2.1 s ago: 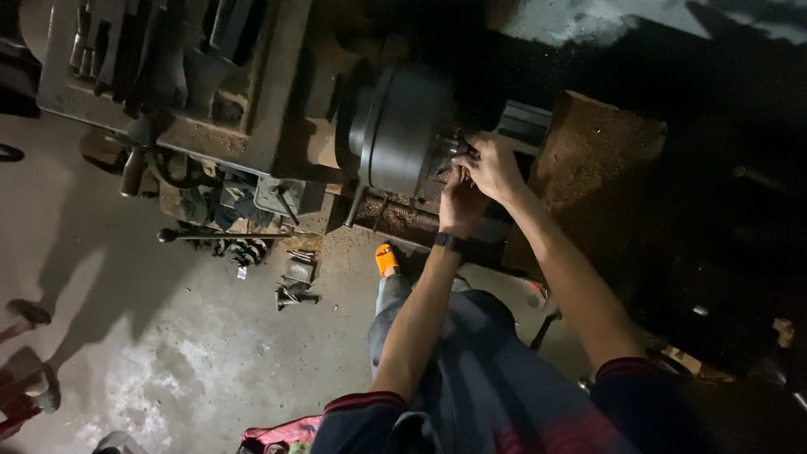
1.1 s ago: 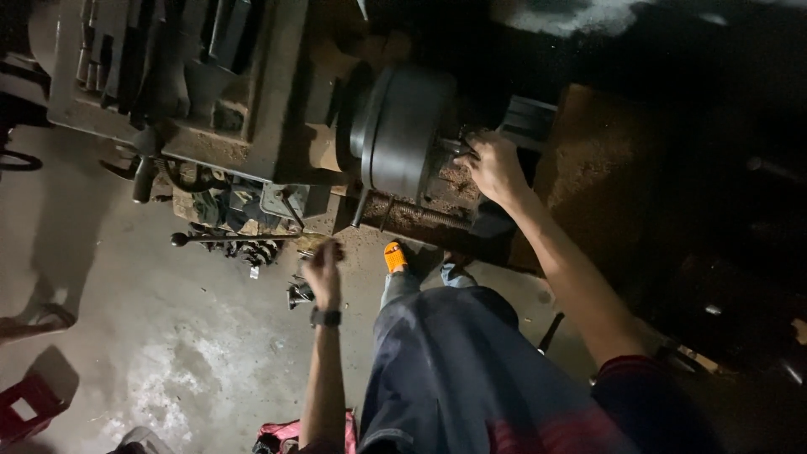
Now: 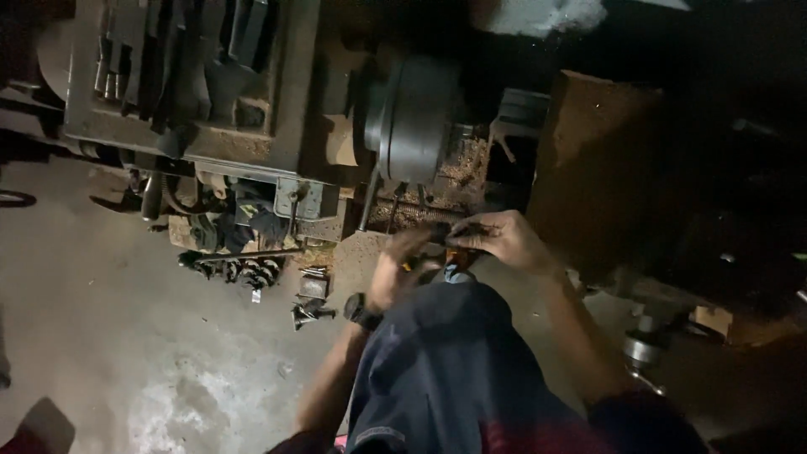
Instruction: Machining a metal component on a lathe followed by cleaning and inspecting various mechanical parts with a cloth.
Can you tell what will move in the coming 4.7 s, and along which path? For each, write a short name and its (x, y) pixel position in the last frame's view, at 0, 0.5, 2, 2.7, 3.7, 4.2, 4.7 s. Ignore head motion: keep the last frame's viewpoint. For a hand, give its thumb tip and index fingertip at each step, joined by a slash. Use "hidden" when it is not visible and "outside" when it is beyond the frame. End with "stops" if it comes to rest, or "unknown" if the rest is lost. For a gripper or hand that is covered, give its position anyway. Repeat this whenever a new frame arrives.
T-handle chuck key: (395, 207) (395, 207) (389, 235) (369, 223) (434, 61) (447, 73) hidden
small dark metal ring: (444, 233) (484, 235) hidden hidden hidden hidden hidden
left hand: (440, 258)/(433, 232) (352, 182)/(345, 170) (387, 244)/(376, 241) (393, 217)/(391, 214) (465, 79)/(436, 38) (467, 93)/(415, 53) (415, 94)/(403, 78)
right hand: (451, 242)/(452, 230) (487, 246)/(493, 229) (503, 310)/(511, 322) (489, 290)/(490, 287) unknown

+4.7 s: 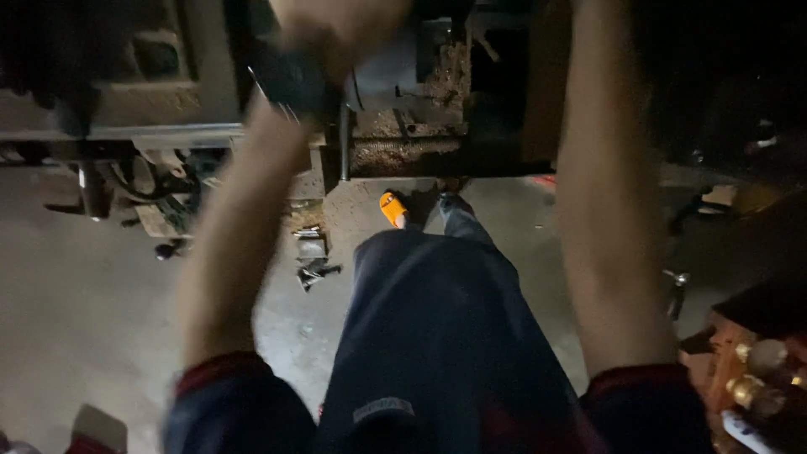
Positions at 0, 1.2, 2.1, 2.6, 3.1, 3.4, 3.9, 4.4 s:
T-handle chuck key: hidden outside outside outside outside (359, 232) (349, 138) (342, 169)
left hand: (364, 1)/outside (269, 18)/(281, 18) outside outside outside (401, 207)/(409, 188) (379, 153)/(372, 153) (388, 194)/(376, 176)
right hand: outside (445, 42)/(447, 36) (471, 11)/(462, 36) (384, 151)/(366, 169) (497, 90)/(498, 76) (607, 134)/(601, 166) (547, 219)/(553, 221) (318, 83)/(302, 70)

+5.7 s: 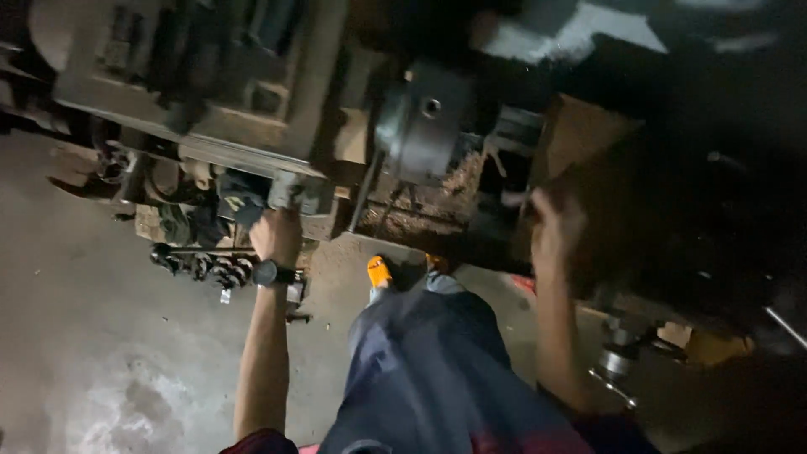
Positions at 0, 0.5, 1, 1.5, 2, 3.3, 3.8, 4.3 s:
small switch lever: (289, 202) (325, 206) (325, 206) (325, 206) (325, 206) (325, 206) (325, 206) (299, 204)
small dark metal ring: hidden hidden (502, 139) (494, 145) stops
left hand: (296, 214)/(290, 228) (444, 252)/(438, 261) (484, 172)/(507, 164) (475, 169)/(485, 164) (474, 171)/(480, 166) (426, 249)/(425, 244) (313, 224)/(305, 224) (300, 221)/(297, 212)
right hand: (536, 195)/(551, 193) (525, 207)/(527, 207) (508, 144)/(514, 135) (481, 158)/(487, 135) (476, 158)/(484, 139) (476, 162)/(483, 148) (477, 161)/(483, 146) (484, 160)/(492, 151)

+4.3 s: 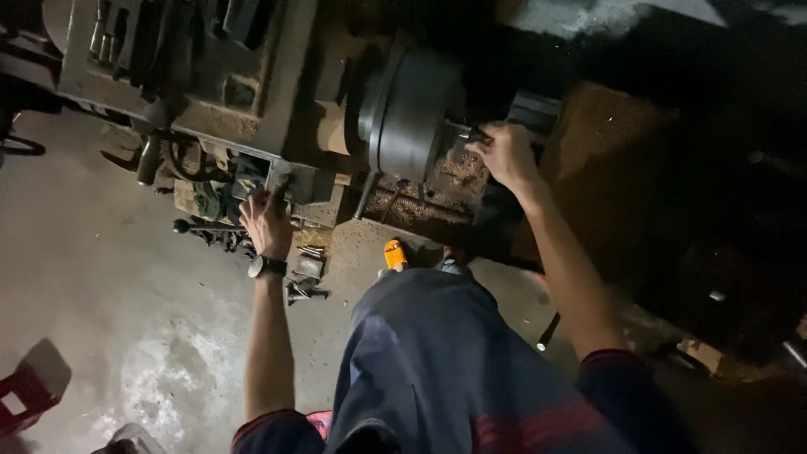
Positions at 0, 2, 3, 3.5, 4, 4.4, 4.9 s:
T-handle chuck key: (391, 204) (385, 193) (388, 57) (402, 71) (387, 114) (374, 225) (394, 181)
short shiny metal pin: (459, 131) hidden hidden hidden (466, 137) (494, 148) (418, 199)
left hand: (284, 203)/(281, 193) (393, 197)/(387, 207) (401, 45)/(387, 44) (438, 85)/(391, 24) (394, 125)/(376, 99) (387, 237)/(380, 231) (398, 186)/(396, 194)
right hand: (465, 146)/(475, 136) (530, 442)/(535, 430) (496, 279)/(496, 272) (583, 40)/(608, 7) (462, 126)/(457, 137) (506, 137)/(496, 152) (480, 248)/(494, 259)

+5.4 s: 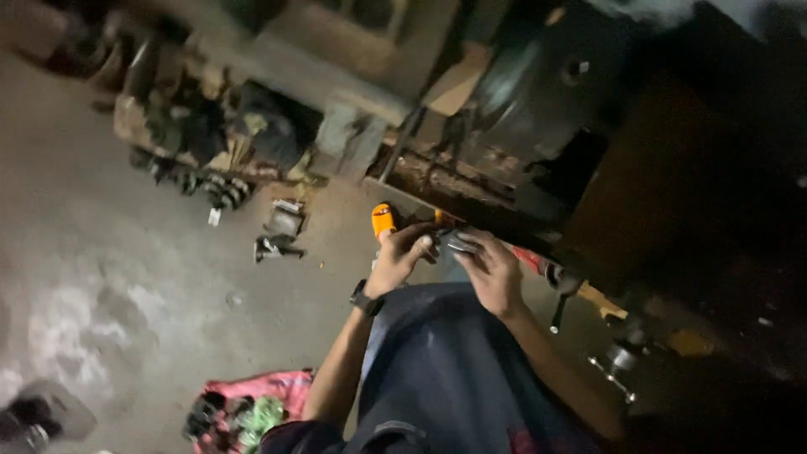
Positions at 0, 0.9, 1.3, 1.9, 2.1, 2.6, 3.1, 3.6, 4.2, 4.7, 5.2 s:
short shiny metal pin: (451, 241) (240, 416) outside outside outside outside outside outside outside outside outside
left hand: (438, 241)/(438, 233) (229, 448)/(207, 447) outside outside outside outside outside outside outside outside outside
right hand: (456, 254)/(461, 237) (240, 429)/(217, 426) outside outside outside outside outside outside outside outside outside

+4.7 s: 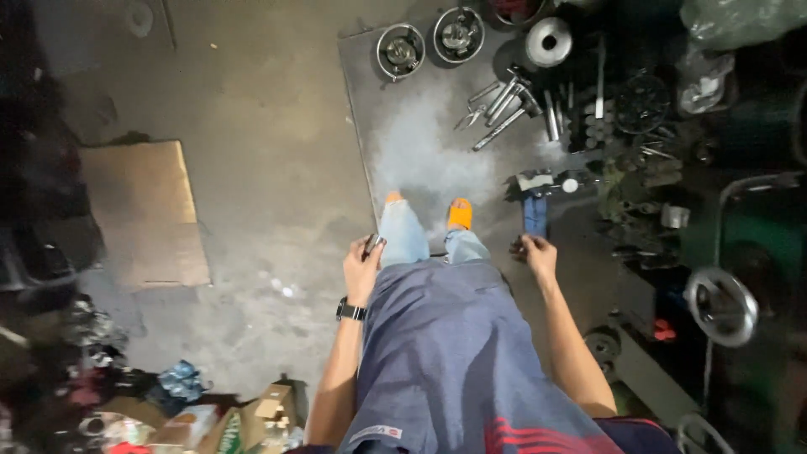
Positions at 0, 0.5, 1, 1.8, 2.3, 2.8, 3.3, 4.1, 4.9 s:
short shiny metal pin: (372, 246) (361, 101) (365, 69) stops
small dark metal ring: (520, 247) (460, 172) (475, 158) (493, 143) hidden hidden hidden hidden hidden
large steel hammer: (508, 121) (508, 121) (508, 121) (508, 121) (500, 123) (501, 154) (501, 141) stops
small steel hammer: (501, 96) (501, 96) (501, 96) (501, 96) (501, 96) (501, 96) (501, 96) (501, 96) (460, 108)
thick steel rod: (506, 103) (506, 103) (506, 103) (506, 103) (506, 103) (506, 103) (506, 103) (506, 103) (467, 121)
flat-headed steel punch: (484, 92) (484, 92) (484, 92) (484, 92) (484, 92) (484, 92) (484, 92) (471, 88) (454, 102)
steel pliers: (470, 117) (470, 117) (470, 117) (470, 117) (470, 117) (470, 117) (470, 117) (470, 117) (441, 122)
left hand: (379, 243)/(371, 239) (363, 97)/(362, 92) (370, 70)/(367, 64) (450, 114)/(451, 114) (452, 128)/(450, 127) (448, 124)/(446, 125) (469, 108)/(469, 110) (464, 96)/(465, 89) (447, 112)/(446, 106)
right hand: (520, 236)/(519, 238) (465, 167)/(462, 168) (452, 143)/(451, 141) (489, 141)/(490, 147) (491, 127)/(494, 132) (493, 158)/(498, 164) (496, 104)/(500, 101) (506, 85)/(506, 85) (479, 98)/(479, 97)

